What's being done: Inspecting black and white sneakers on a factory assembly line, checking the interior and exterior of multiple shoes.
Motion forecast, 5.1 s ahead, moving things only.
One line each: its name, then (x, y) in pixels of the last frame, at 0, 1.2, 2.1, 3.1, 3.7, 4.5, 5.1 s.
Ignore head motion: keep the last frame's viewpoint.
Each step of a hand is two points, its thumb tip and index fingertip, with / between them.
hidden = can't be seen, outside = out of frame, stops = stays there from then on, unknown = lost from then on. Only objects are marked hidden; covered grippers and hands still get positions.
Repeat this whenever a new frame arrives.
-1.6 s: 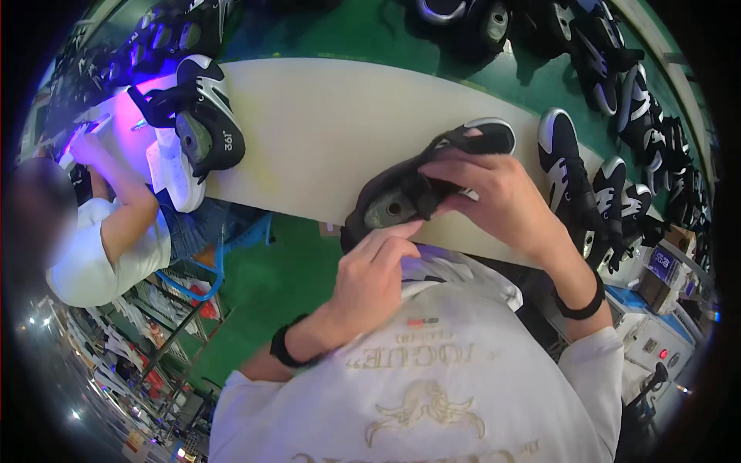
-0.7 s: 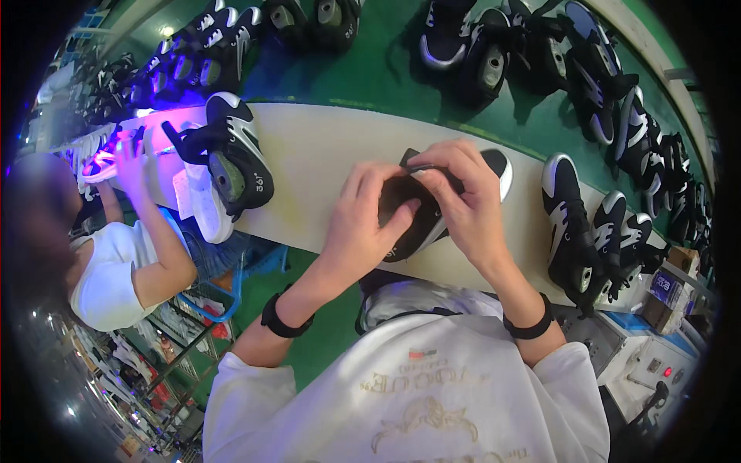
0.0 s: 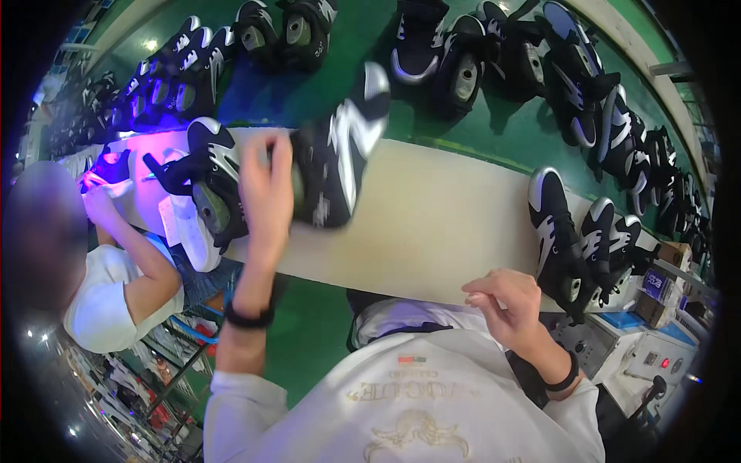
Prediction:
black and white strap sneaker: (336, 150) (357, 10) (357, 10) hidden hidden outside (358, 135)
black and white strap sneaker: (418, 41) (411, 240) (420, 233) (437, 243) (438, 254) (349, 61) (349, 61)
left hand: (285, 138)/(276, 133) (423, 294)/(396, 234) (413, 288)/(392, 222) (410, 277)/(410, 256) (418, 288)/(419, 275) (317, 24)/(287, 1) (340, 185)/(309, 172)
right hand: (463, 297)/(468, 295) (445, 247)/(417, 227) (414, 273)/(402, 251) (480, 302)/(456, 291) (422, 239)/(421, 228) (611, 182)/(612, 177) (446, 257)/(438, 224)

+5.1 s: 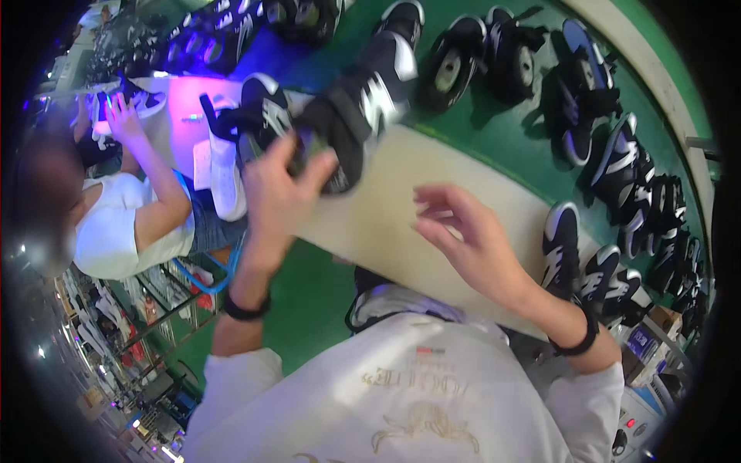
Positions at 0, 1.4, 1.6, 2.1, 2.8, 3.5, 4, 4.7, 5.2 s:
black and white strap sneaker: (353, 113) (377, 213) (359, 216) (296, 45) (297, 34) stops
black and white strap sneaker: (454, 64) (454, 64) (454, 64) (434, 40) (425, 248) (444, 258) (441, 256) (460, 257) (462, 235)
left hand: (333, 156)/(310, 142) (349, 190)/(347, 176) (321, 201)/(316, 188) (302, 38)/(266, 21) (400, 209)/(406, 202) (423, 258)/(437, 222) (410, 302)/(421, 301) (442, 273)/(443, 249) (423, 200)/(415, 184)
right hand: (414, 235)/(413, 204) (360, 231)/(358, 210) (402, 287)/(393, 262) (403, 60)/(443, 54) (426, 279)/(422, 235) (457, 269)/(448, 246) (458, 276)/(446, 236) (480, 227)/(486, 196) (434, 238)/(437, 230)

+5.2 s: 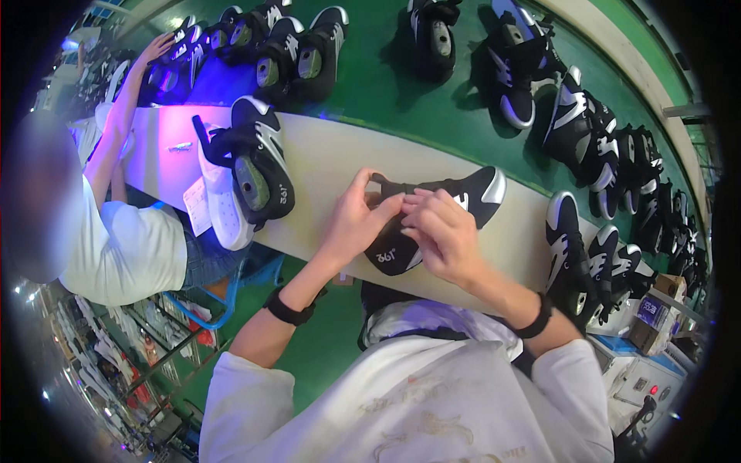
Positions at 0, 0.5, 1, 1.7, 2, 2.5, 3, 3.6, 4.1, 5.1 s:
black and white strap sneaker: (431, 218) (352, 55) (353, 63) stops
black and white strap sneaker: (434, 38) (434, 38) (431, 208) (452, 234) (447, 243) (448, 237) (468, 241) (449, 248) (452, 229) (364, 70)
black and white strap sneaker: (514, 81) (514, 81) (514, 81) (514, 81) (514, 81) (514, 81) (514, 81) (514, 81) (514, 81) (485, 124)
left hand: (395, 197)/(386, 184) (353, 65)/(330, 49) (447, 256)/(405, 184) (429, 262)/(432, 206) (405, 221)/(408, 212) (416, 284)/(427, 274) (439, 263)/(430, 229) (417, 305)/(427, 300) (424, 234)/(408, 202) (384, 104)/(374, 69)
right hand: (407, 227)/(408, 219) (413, 49)/(448, 44) (442, 270)/(451, 227) (450, 257)/(441, 232) (434, 277)/(436, 243) (455, 266)/(437, 230) (466, 253)/(458, 221) (450, 268)/(442, 236) (439, 202)/(434, 195) (456, 146)/(459, 120)

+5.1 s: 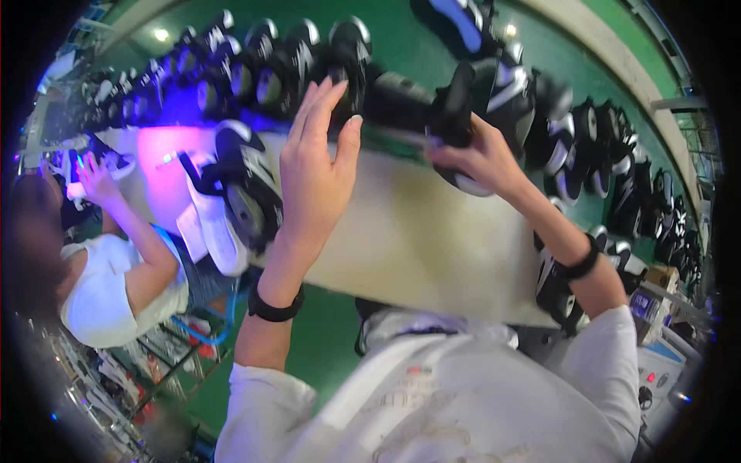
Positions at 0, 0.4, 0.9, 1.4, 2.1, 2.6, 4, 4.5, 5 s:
black and white strap sneaker: (461, 133) (412, 280) (427, 300) (430, 304) (450, 292) (462, 281) (432, 117) stops
black and white strap sneaker: (509, 98) (509, 98) (509, 98) (509, 98) (509, 98) (509, 98) (491, 274) (477, 294) (479, 289)
left hand: (356, 122)/(345, 88) (406, 266)/(416, 243) (410, 327)/(414, 319) (407, 333)/(421, 331) (416, 301)/(430, 284) (419, 304)/(420, 291) (449, 307)/(450, 254) (455, 272)/(456, 259) (454, 281)/(472, 266)
right hand: (433, 156)/(436, 129) (463, 277)/(435, 250) (466, 287)/(426, 263) (452, 290)/(428, 268) (495, 316)/(463, 310) (404, 257)/(409, 253) (462, 307)/(474, 254) (470, 296)/(486, 259) (455, 312)/(462, 302)

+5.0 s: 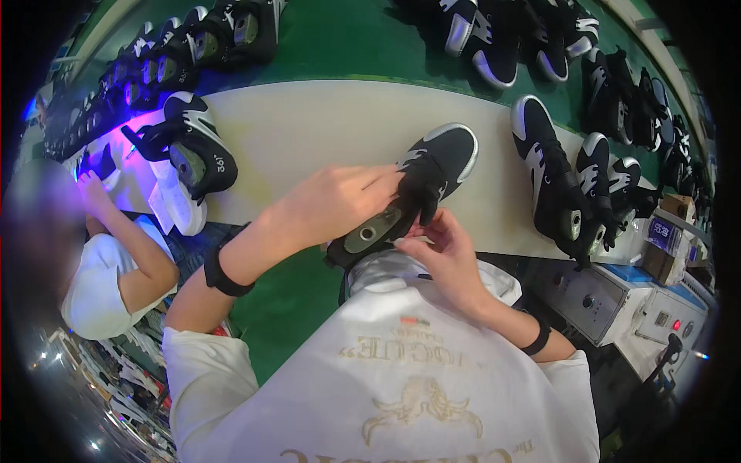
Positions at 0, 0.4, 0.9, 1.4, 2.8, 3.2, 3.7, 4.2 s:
black and white strap sneaker: (405, 194) (406, 184) (421, 169) (433, 157) (433, 148) (402, 162) (372, 155) (251, 40)
left hand: (387, 197)/(401, 175) (381, 173)/(378, 169) (420, 234)/(395, 164) (398, 179)/(405, 151) (412, 212)/(417, 172) (392, 235)/(400, 200) (342, 148)/(329, 135) (238, 55)/(227, 56)
right hand: (402, 236)/(412, 225) (435, 232)/(435, 212) (419, 207)/(414, 175) (440, 93)/(439, 92) (450, 208)/(445, 196) (432, 191)/(425, 160) (349, 173)/(354, 162) outside

